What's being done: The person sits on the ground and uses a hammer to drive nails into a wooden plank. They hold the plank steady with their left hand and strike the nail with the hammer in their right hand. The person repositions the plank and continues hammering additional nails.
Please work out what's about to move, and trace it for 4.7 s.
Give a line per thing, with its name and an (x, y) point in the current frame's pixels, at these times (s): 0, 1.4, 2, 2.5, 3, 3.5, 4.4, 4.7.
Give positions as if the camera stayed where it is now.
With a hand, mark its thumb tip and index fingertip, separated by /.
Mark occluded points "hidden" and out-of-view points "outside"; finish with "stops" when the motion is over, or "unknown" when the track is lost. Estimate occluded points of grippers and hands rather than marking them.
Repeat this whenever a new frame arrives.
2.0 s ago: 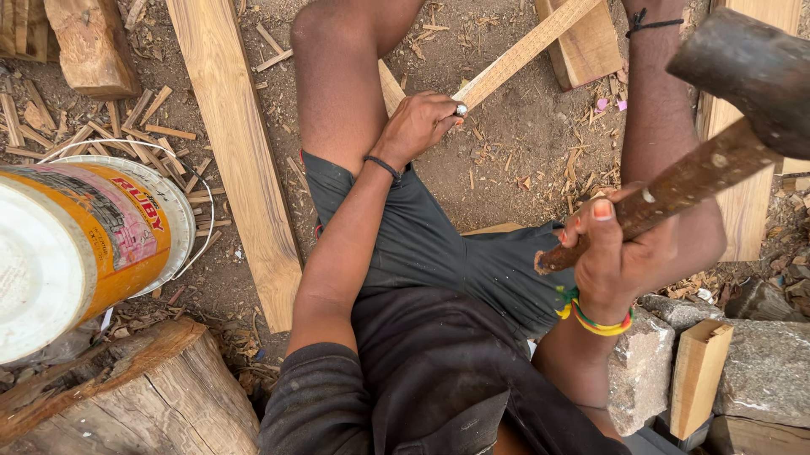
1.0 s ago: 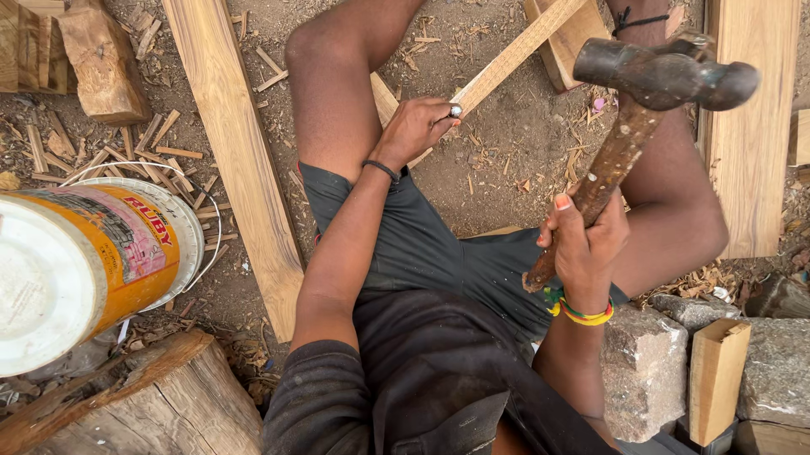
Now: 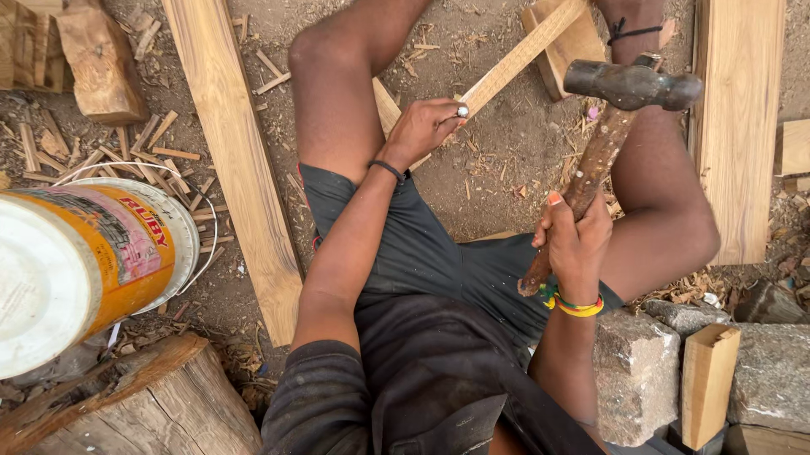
ball-peen hammer with wooden handle: (597, 158) (532, 198) (515, 207) (524, 185) (507, 159) (495, 178) stops
short metal nail punch: (462, 112) (454, 108) (480, 108) (478, 85) (468, 135) (478, 165) stops
wide wooden plank with swirling grain: (523, 53) (515, 47) (497, 4) (497, 4) (497, 4) (497, 4) (528, 1) (510, 6)
left hand: (462, 119)/(463, 113) (468, 112)/(464, 102) (492, 113)/(490, 96) (479, 107)/(476, 98) (465, 153)/(455, 149) (451, 159)/(444, 154) (412, 54)/(405, 42) (379, 59)/(362, 38)
right hand: (555, 192)/(560, 199) (535, 209)/(529, 212) (521, 215)/(519, 218) (519, 215)/(515, 215) (493, 186)/(491, 188) (488, 176)/(488, 182) (486, 178)/(483, 179) (494, 132)/(486, 130)

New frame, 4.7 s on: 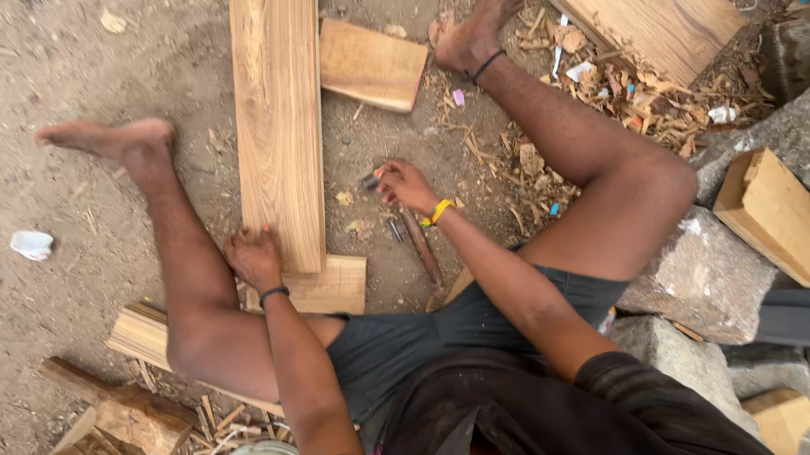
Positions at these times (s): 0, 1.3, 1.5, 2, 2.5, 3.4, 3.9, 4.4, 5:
wide wooden plank with swirling grain: (278, 114) (288, 114) (322, 114) (508, 5) outside outside hidden hidden hidden
long wooden plank with pale edge: (658, 28) (658, 28) (658, 28) (658, 28) (658, 28) (658, 28) (658, 28) (658, 28) outside
left hand: (268, 229)/(246, 230) (277, 254)/(261, 276) (289, 257)/(275, 277) (375, 127)/(349, 138) (419, 143)/(393, 129) (547, 3)/outside (470, 18)/outside (357, 135)/(345, 127) (381, 159)/(370, 142)
right hand: (382, 177)/(378, 179) (321, 158)/(314, 160) (339, 161)/(337, 148) (486, 76)/(473, 69) (551, 48)/(534, 49) outside outside outside (529, 56)/(570, 3)

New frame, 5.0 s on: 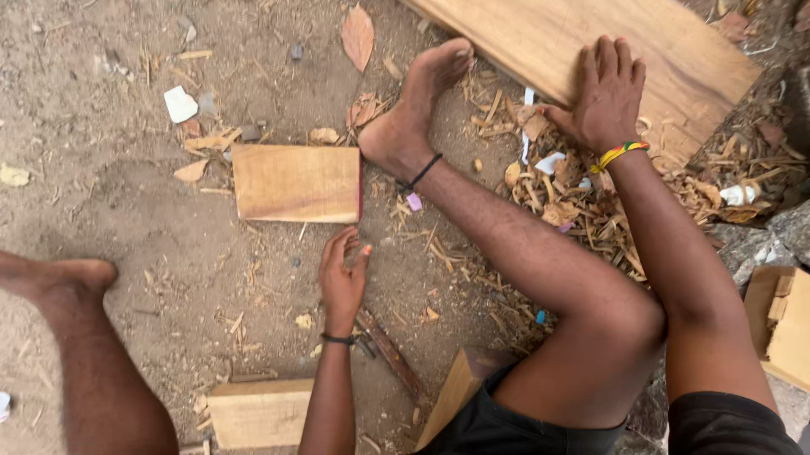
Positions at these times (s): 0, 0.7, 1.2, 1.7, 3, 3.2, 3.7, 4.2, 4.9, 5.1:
long wooden plank with pale edge: (582, 51) (598, 56) (614, 37) hidden outside outside outside outside (265, 380) (251, 384)
left hand: (368, 253)/(354, 233) (380, 250)/(367, 237) (356, 245)/(345, 239) (356, 242)/(347, 234) (353, 307)/(304, 293) (361, 323)/(311, 311) (330, 358)/(294, 357) (318, 344)/(284, 351) (301, 307)/(269, 308) (283, 341)/(246, 350)
right hand: (541, 109)/(592, 44) (540, 101)/(591, 32) (548, 69)/(586, 11) (329, 145)/(454, 53) (383, 208)/(359, 175) (339, 199)/(330, 118) (358, 204)/(316, 200) (350, 201)/(329, 180) (400, 286)/(401, 266) (391, 293)/(392, 272)

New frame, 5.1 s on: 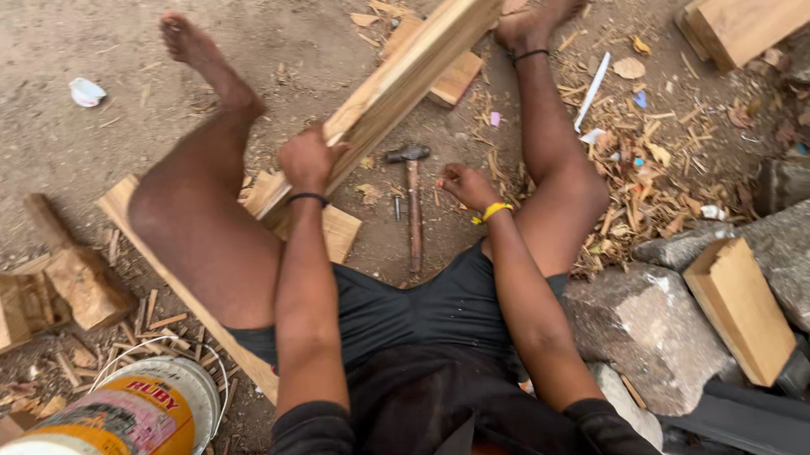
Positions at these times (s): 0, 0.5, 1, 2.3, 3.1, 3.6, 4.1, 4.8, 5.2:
short metal nail punch: (396, 207) (396, 207) (396, 207) (396, 207) (396, 207) (396, 207) (396, 207) (418, 210) (433, 211)
long wooden plank with pale edge: (386, 95) (389, 119) (381, 124) (388, 156) (381, 143) (389, 140) (386, 139) (358, 209) (321, 251)
wooden block with red end: (437, 63) (437, 63) (437, 63) (484, 76) (474, 66) (464, 79) (455, 92) stops
left hand: (353, 149)/(319, 139) (323, 187)/(303, 168) (330, 212)/(299, 190) (347, 189)/(329, 164) (340, 180)/(318, 159) (364, 167)/(348, 140) (373, 163)/(354, 128) (365, 219)/(340, 190) (401, 259)/(383, 228)
right hand: (439, 184)/(445, 173) (442, 183)/(446, 173) (464, 137)/(480, 105) (466, 141)/(504, 101) (479, 110)/(489, 88) unknown

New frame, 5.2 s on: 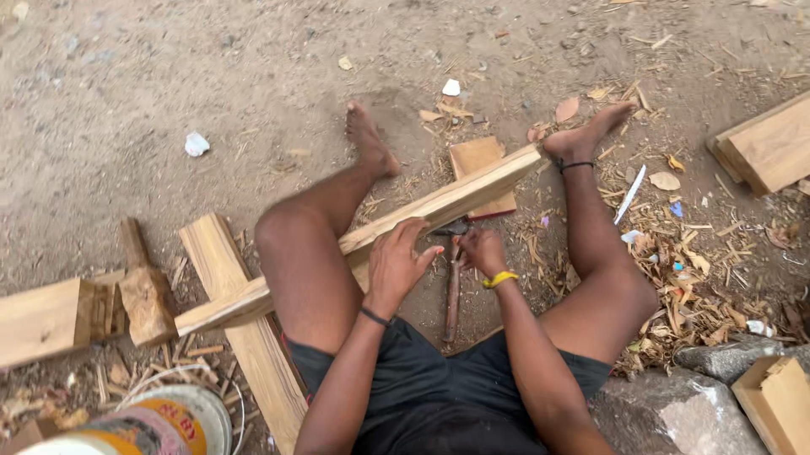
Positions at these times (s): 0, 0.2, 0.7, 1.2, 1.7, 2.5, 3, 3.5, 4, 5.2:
ball-peen hammer with wooden handle: (454, 276) (454, 276) (454, 276) (454, 276) (454, 276) (454, 276) (454, 276) (474, 195) (477, 210) (486, 212)
short metal nail punch: (459, 218) (468, 217) (474, 197) (480, 175) (479, 177) (476, 179) (459, 177) (462, 175) (511, 216) (278, 208)
long wooden plank with pale edge: (367, 240) (380, 177) (380, 177) (380, 177) (380, 177) (380, 177) (380, 177) (380, 177) (380, 177) (348, 119)
left hand: (443, 247)/(428, 219) (470, 210)/(460, 183) (481, 173)/(475, 160) (477, 189)/(479, 175) (471, 196)/(471, 183) (476, 184)/(476, 174) (460, 182)/(469, 167) (469, 185)/(468, 170) (499, 225)/(505, 206) (283, 190)/(277, 194)
right hand: (461, 237)/(461, 242) (476, 207)/(479, 211) (474, 149)/(481, 157) (473, 178)/(484, 181) (467, 184)/(477, 186) (482, 196)/(475, 200) (449, 224)/(466, 222) (456, 207)/(468, 212) (472, 226)/(473, 215) (482, 107)/(471, 91)

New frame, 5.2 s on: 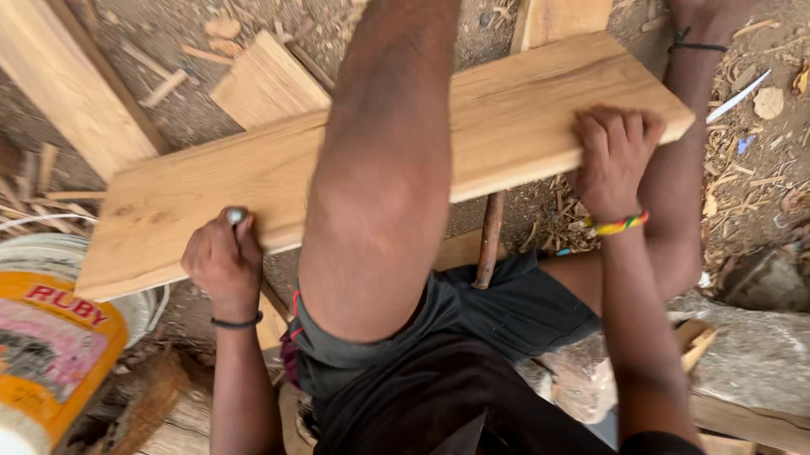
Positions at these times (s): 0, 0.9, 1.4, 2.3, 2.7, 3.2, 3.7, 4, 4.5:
ball-peen hammer with wooden handle: (495, 215) (495, 215) (495, 215) (495, 215) (495, 215) (495, 215) (495, 215) (488, 234) (524, 250)
short metal nail punch: (235, 217) (234, 216) (232, 228) (235, 241) (237, 252) (245, 246) (235, 209) (238, 227) (252, 244)
long wooden plank with pale edge: (386, 158) (405, 229) (424, 224) (424, 213) (409, 225) (415, 226) (426, 196) (411, 209) (459, 244)
wooden block with red end: (563, 19) (563, 19) (563, 19) (536, 100) (529, 119) (544, 107) stops
left hand: (247, 211)/(235, 212) (249, 218)/(242, 228) (246, 222)/(244, 229) (248, 240)/(240, 246) (255, 247)/(247, 255) (260, 245)/(253, 252) (247, 215)/(239, 221) (251, 227)/(242, 220) (289, 232)/(296, 218)
right hand: (579, 134)/(580, 114) (550, 203)/(564, 166) (550, 206)/(568, 160) (541, 74)/(531, 45) (523, 89)/(515, 69) (625, 67)/(637, 39) (517, 236)/(522, 228) (502, 243)/(498, 245) (539, 293)/(540, 272)

